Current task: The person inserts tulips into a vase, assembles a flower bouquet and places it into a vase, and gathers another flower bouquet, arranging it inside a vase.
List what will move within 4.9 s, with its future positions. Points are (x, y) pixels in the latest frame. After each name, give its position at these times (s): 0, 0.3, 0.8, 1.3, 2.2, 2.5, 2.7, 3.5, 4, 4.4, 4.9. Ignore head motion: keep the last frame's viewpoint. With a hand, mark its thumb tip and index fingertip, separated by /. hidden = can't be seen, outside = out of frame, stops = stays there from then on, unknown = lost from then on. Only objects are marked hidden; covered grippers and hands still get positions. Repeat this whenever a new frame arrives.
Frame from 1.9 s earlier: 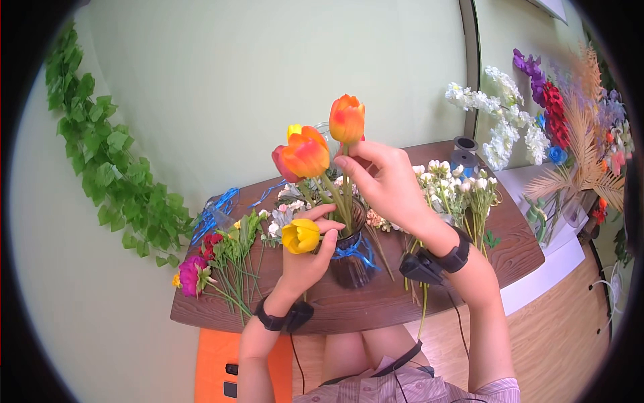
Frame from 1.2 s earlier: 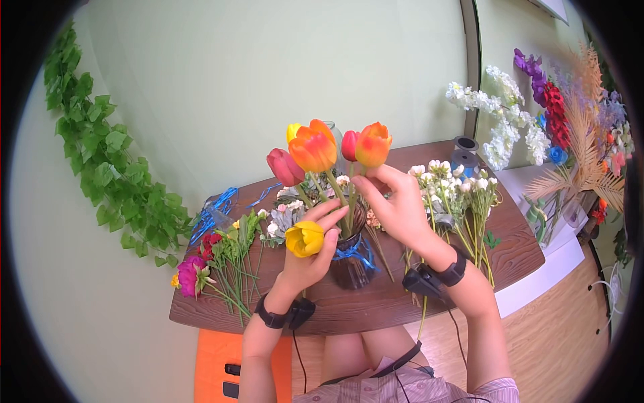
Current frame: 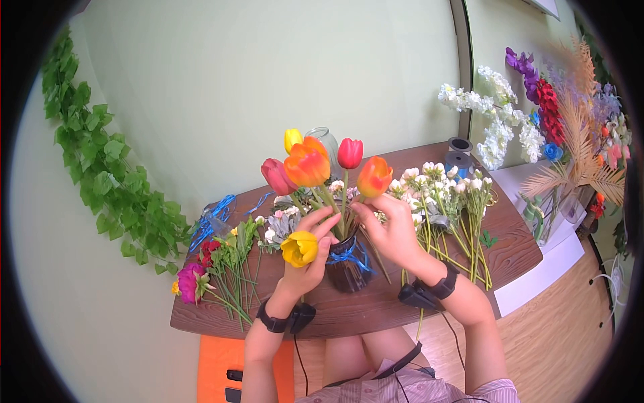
small orange tulip: (374, 178) (372, 181) (372, 175) (354, 154) (360, 177) (365, 178) (372, 174) (386, 170) stops
dusky red tulip: (278, 176) (278, 176) (278, 176) (278, 176) (278, 176) (278, 176) (278, 176) (258, 181) (261, 175) (260, 174) (272, 167)
right hand: (360, 209)/(360, 205) (360, 210)/(358, 204) (356, 207)/(354, 200) (349, 194)/(346, 190) (350, 212)/(354, 213) (349, 214)/(349, 206) (349, 216)/(350, 202) (352, 224)/(353, 219) stops

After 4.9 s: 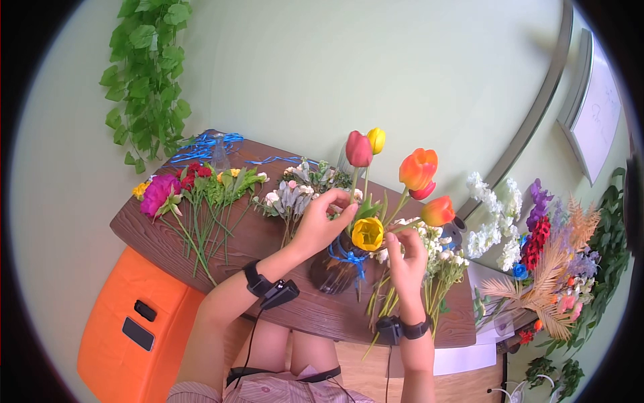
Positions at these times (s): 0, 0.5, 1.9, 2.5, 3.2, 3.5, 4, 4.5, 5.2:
dark glass vase with blue ribbon: (338, 266) (338, 266) (361, 182) (293, 131) (267, 102) (279, 99) (311, 124) (318, 137) (292, 154)
small orange tulip: (438, 212) (438, 211) (467, 106) (371, 73) (383, 20) (393, 21) (398, 61) (391, 85) (341, 103)
dusky red tulip: (358, 149) (365, 150) (394, 47) (324, 33) outside outside (346, 22) (351, 47) (306, 76)
peach rose bunch with gray-green leaves: (329, 176) (329, 176) (329, 176) (329, 176) (329, 176) (329, 176) (300, 177) (262, 112) (209, 105)
left hand: (354, 208)/(352, 204) (349, 211)/(346, 195) (236, 200)/(241, 190) (207, 186)/(213, 180) (197, 184)/(204, 179) (222, 186)/(228, 183) (255, 195)/(257, 201) (227, 162)/(232, 169) (197, 159)/(203, 162)
right hand: (389, 237)/(391, 235) (376, 253)/(404, 230) (362, 159)/(375, 151) (289, 110)/(305, 105) (279, 66)/(288, 66) (286, 66)/(298, 66) (310, 99)/(326, 98) (317, 115)/(332, 114) (288, 136)/(303, 131)

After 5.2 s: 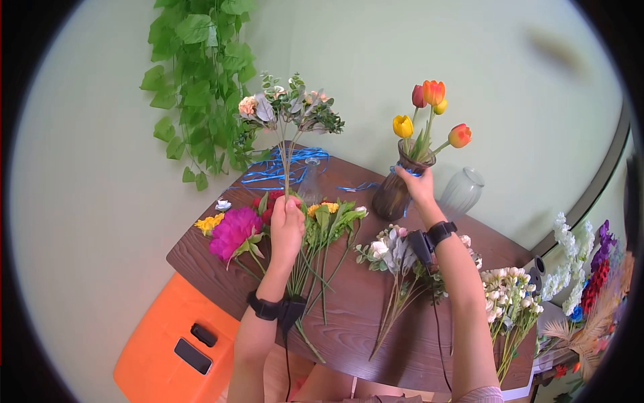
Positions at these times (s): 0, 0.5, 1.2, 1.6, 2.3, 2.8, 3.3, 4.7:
peach rose bunch with gray-green leaves: (289, 116) (288, 125) (295, 113) (369, 102) (519, 247) (530, 260) (512, 249) (475, 260)
left hand: (291, 200)/(299, 204) (290, 203)/(297, 205) (299, 200)/(306, 202) (352, 256)/(353, 252) (472, 335)/(474, 323) (446, 350)/(445, 336) (412, 335)/(405, 319) (317, 178)/(301, 165)
right hand: (398, 169)/(412, 161) (396, 166)/(411, 158) (418, 195)/(424, 182) (428, 273)/(412, 263) (498, 305)/(495, 293) (514, 313)/(510, 310) (500, 309)/(495, 302) (488, 328)/(485, 324)

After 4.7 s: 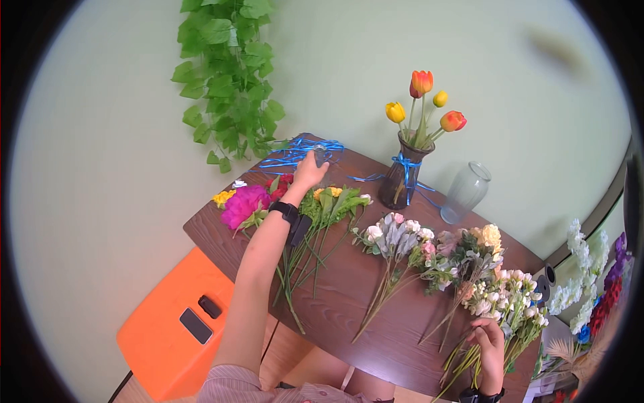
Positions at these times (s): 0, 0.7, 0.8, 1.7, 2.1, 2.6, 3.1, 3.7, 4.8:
small clear glass bud vase: (321, 159) (371, 186) (406, 241) (429, 321) (419, 325) stops
magenta peony: (245, 206) (245, 206) (245, 206) (245, 206) (245, 206) (244, 207) (224, 172) (255, 189) (256, 190)
left hand: (326, 165)/(313, 153) (376, 173)/(366, 154) (418, 229)/(407, 204) (437, 315)/(439, 297) (364, 270)/(361, 252) (274, 246)/(262, 230) (239, 216)/(235, 205) (260, 230)/(259, 215) (284, 226)/(276, 231)
right hand: (479, 328)/(476, 325) (477, 334)/(475, 330) (476, 337)/(473, 334) (476, 352)/(470, 353) (473, 350)/(476, 346) (447, 341)/(448, 337) (440, 338)/(439, 333) (434, 336)/(433, 331) (440, 322)/(432, 320)

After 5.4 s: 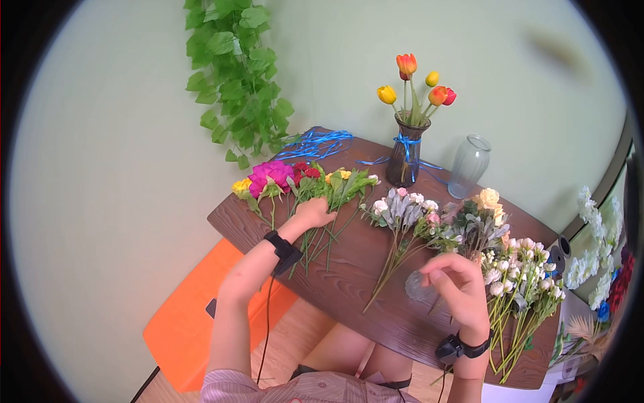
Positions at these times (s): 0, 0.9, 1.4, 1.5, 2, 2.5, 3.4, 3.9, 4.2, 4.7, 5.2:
yellow and red pompom flower bunch: (337, 176) (325, 131) (333, 175) (331, 174) (332, 118) (413, 152) (468, 193) (481, 197) (473, 196) (465, 188) (461, 200)
red pompom flower: hidden hidden hidden hidden hidden (316, 172) (316, 172) (316, 172) (313, 170) (453, 156) (487, 177)
left hand: (334, 214)/(322, 212) (328, 171)/(324, 177) (329, 217)/(320, 212) (326, 210)/(317, 209) (330, 177)/(333, 179) (399, 233)/(404, 235) (424, 262)/(431, 254) (304, 207)/(293, 198) (294, 201)/(289, 199) (381, 240)/(378, 235) (412, 254)/(408, 253)
right hand: (434, 273)/(425, 271) (430, 273)/(421, 270) (429, 275)/(420, 271) (429, 275)/(420, 271) (427, 272)/(418, 269) (423, 260)/(417, 236) (428, 257)/(421, 252) (431, 256)/(423, 257) (429, 258)/(419, 259) (425, 252)/(413, 247) (421, 255)/(412, 250)

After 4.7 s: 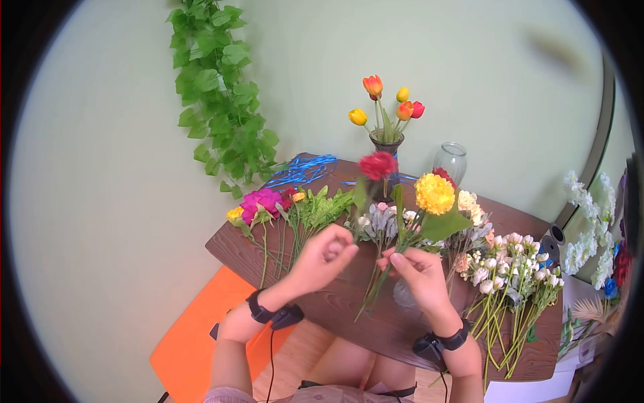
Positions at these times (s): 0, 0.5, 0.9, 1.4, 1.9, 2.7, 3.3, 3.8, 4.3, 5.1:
yellow and red pompom flower bunch: (435, 193) (435, 205) (425, 203) (441, 197) (436, 195) (438, 184) (444, 186) (441, 186) stops
red pompom flower: (377, 165) (421, 178) (405, 172) (414, 168) (407, 168) (404, 161) (412, 161) (411, 164) (406, 164) (402, 161)
red pompom flower: (288, 195) (288, 195) (288, 195) (288, 195) (288, 195) (291, 183) (316, 144) (381, 178) (374, 173) (376, 173)
left hand: (354, 250)/(350, 245) (384, 260)/(381, 259) (383, 263)/(379, 265) (324, 223)/(320, 223) (290, 233)/(283, 228) (300, 227)/(294, 227) (343, 230)/(347, 233) (394, 258)/(394, 262) (396, 254)/(388, 256) (330, 222)/(322, 220)
right hand: (395, 256)/(385, 253) (393, 259)/(385, 256) (390, 264)/(383, 262) (401, 253)/(391, 257) (402, 251)/(393, 252) (408, 245)/(398, 246) (409, 243)/(398, 246) (406, 247)/(398, 244) (402, 254)/(394, 247) (405, 253)/(398, 248)

